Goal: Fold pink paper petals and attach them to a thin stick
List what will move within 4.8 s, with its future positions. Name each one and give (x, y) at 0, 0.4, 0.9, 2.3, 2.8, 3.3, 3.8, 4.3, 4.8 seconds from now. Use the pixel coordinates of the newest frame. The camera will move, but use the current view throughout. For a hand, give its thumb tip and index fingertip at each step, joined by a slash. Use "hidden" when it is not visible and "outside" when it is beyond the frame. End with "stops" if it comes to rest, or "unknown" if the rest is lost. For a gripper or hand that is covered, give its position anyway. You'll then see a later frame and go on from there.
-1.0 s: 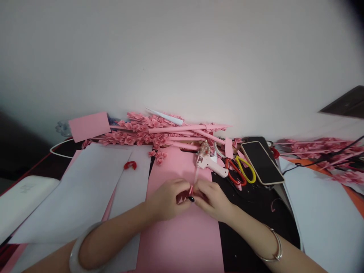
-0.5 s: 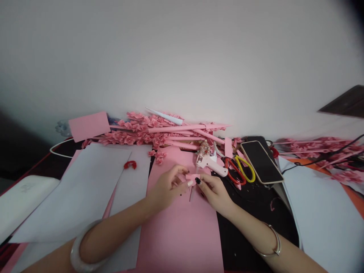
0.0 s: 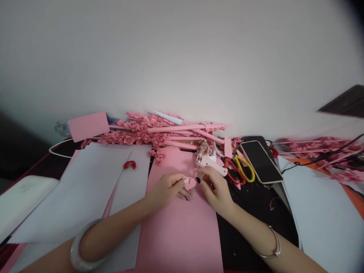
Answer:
left hand: (188, 179)/(193, 185) (190, 179)/(192, 187) (188, 175)/(190, 187) (196, 188)/(194, 191) (195, 188)/(195, 191) (195, 188)/(194, 191) (195, 189)/(193, 192) (195, 189)/(191, 192) (194, 187)/(195, 189)
right hand: (201, 181)/(195, 175) (198, 184)/(187, 178) (199, 186)/(188, 180) (195, 182)/(201, 195) (195, 182)/(198, 195) (193, 184)/(201, 195) (194, 184)/(199, 195) (193, 185)/(198, 195) (196, 181)/(202, 191)

